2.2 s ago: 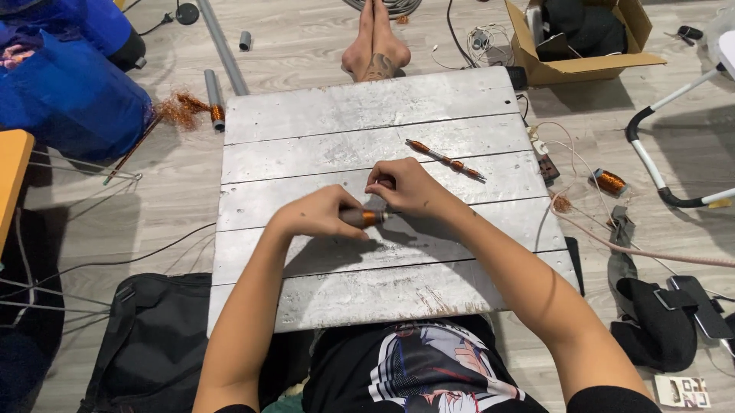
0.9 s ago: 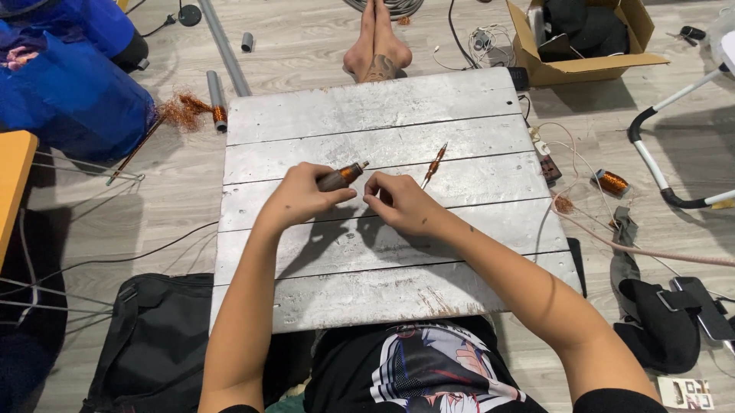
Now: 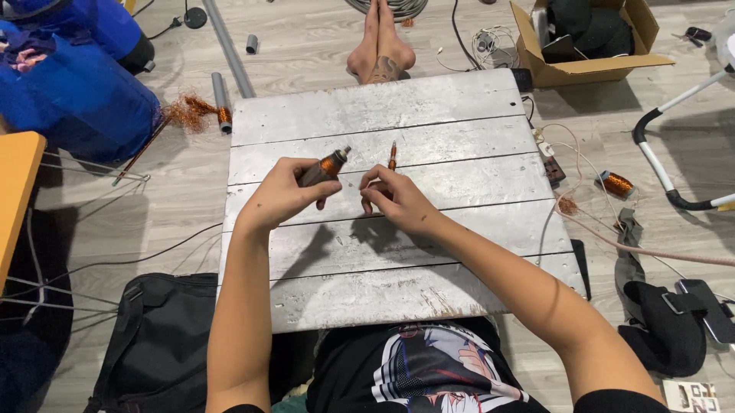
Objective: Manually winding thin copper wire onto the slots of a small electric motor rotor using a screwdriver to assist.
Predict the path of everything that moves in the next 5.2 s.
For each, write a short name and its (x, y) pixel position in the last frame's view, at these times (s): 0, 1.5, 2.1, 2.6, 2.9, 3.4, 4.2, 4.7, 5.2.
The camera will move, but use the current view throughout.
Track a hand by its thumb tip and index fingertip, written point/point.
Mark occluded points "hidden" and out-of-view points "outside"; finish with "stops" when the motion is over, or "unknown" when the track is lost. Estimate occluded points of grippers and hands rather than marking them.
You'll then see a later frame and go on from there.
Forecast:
gray cylindrical rotor with copper winding: (324, 170) (347, 199) (360, 226) (363, 211) (363, 196) (357, 172) (356, 169) (341, 160) (318, 156)
thin metal rod wrapped in copper wire: (392, 164) (357, 175) (370, 176) (368, 173) (370, 171) (346, 161) (353, 188) (359, 206) (361, 205)
left hand: (337, 189)/(335, 192) (357, 220)/(346, 221) (360, 241)/(362, 234) (368, 229)/(359, 222) (375, 211)/(370, 194) (371, 177)/(365, 174) (363, 171)/(363, 162) (353, 167)/(346, 154) (320, 142)/(329, 147)
right hand: (366, 190)/(362, 189) (364, 205)/(367, 202) (375, 211)/(375, 210) (378, 201)/(379, 196) (381, 193)/(383, 191) (376, 185)/(375, 179) (374, 195)/(373, 183) (372, 204)/(366, 196) (379, 180)/(369, 174)

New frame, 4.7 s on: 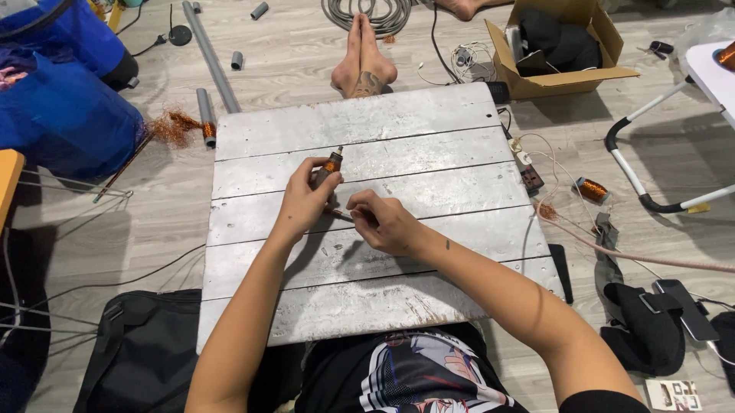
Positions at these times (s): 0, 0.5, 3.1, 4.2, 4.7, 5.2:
gray cylindrical rotor with copper winding: (326, 171) (302, 167) hidden (297, 156) (300, 155) (308, 159)
thin metal rod wrapped in copper wire: (342, 216) (345, 214) (458, 157) stops
left hand: (337, 177)/(331, 165) (304, 154)/(314, 158) (28, 118)/(31, 124) (298, 143)/(309, 148) (300, 143)/(311, 147) (310, 147)/(319, 153)
right hand: (357, 213)/(350, 205) (363, 190)/(353, 184) (414, 186)/(379, 135) (493, 145)/(376, 121) unknown

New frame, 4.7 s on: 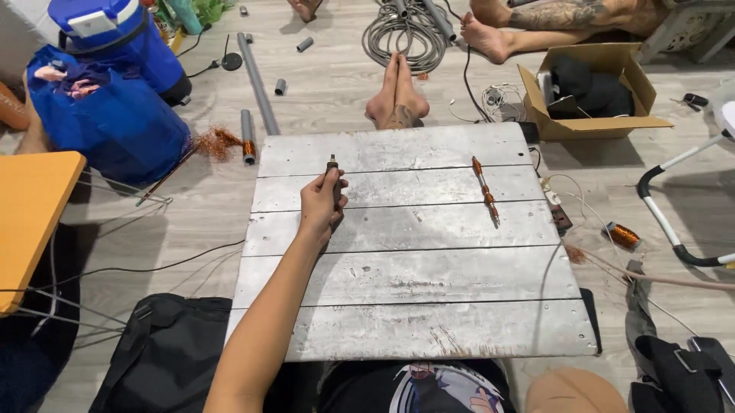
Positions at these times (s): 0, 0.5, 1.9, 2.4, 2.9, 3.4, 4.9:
gray cylindrical rotor with copper winding: (333, 181) (341, 186) (386, 234) (382, 225) (372, 209) (364, 202) (364, 213)
left hand: (335, 171)/(344, 175) (344, 176)/(351, 181) (396, 245)/(386, 219) (397, 237)/(380, 213) (385, 215)/(370, 202) (375, 208)/(364, 193) (371, 212)/(365, 201)

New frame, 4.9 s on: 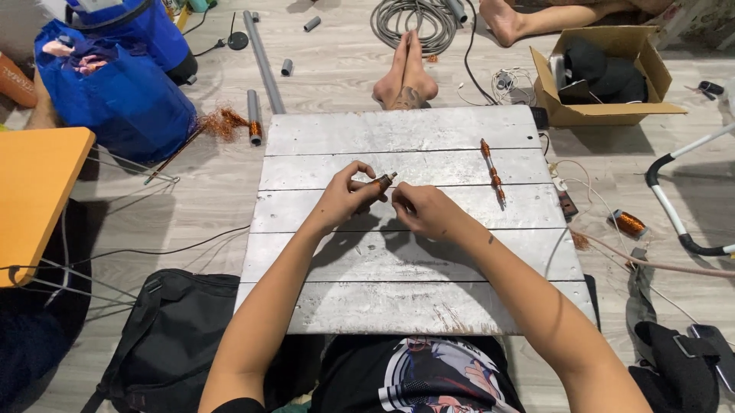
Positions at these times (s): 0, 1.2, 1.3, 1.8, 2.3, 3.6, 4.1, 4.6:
gray cylindrical rotor with copper winding: (373, 189) (377, 195) (375, 194) (377, 190) (387, 216) (367, 173) (361, 171) (381, 238)
left hand: (380, 188)/(374, 178) (387, 198)/(383, 200) (386, 197)/(382, 198) (381, 193)/(381, 189) (392, 219)/(380, 198) (383, 182)/(372, 165) (377, 180)/(370, 164) (385, 252)/(382, 222)
right hand: (396, 207)/(396, 203) (394, 204)/(396, 201) (394, 204)/(396, 202) (395, 203)/(397, 204) (405, 210)/(398, 208) (397, 191)/(397, 190) (401, 199)/(402, 201) (397, 199)/(398, 197)

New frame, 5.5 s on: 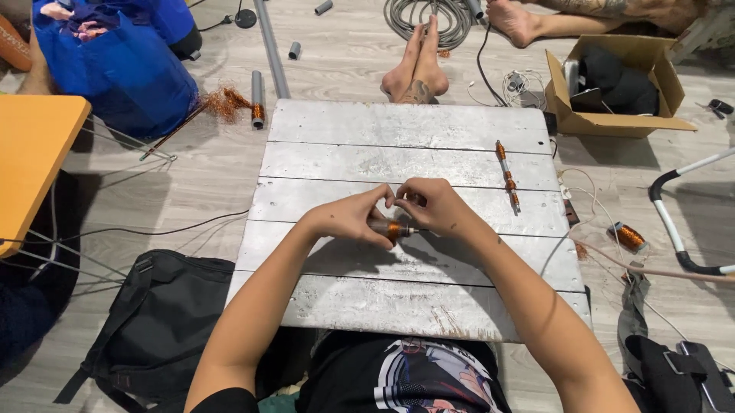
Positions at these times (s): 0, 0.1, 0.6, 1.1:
gray cylindrical rotor with copper winding: (387, 228) (390, 226) (378, 188) (388, 228)
left hand: (391, 247)/(387, 209) (394, 246)/(387, 208) (381, 198)/(368, 170) (392, 241)/(384, 205)

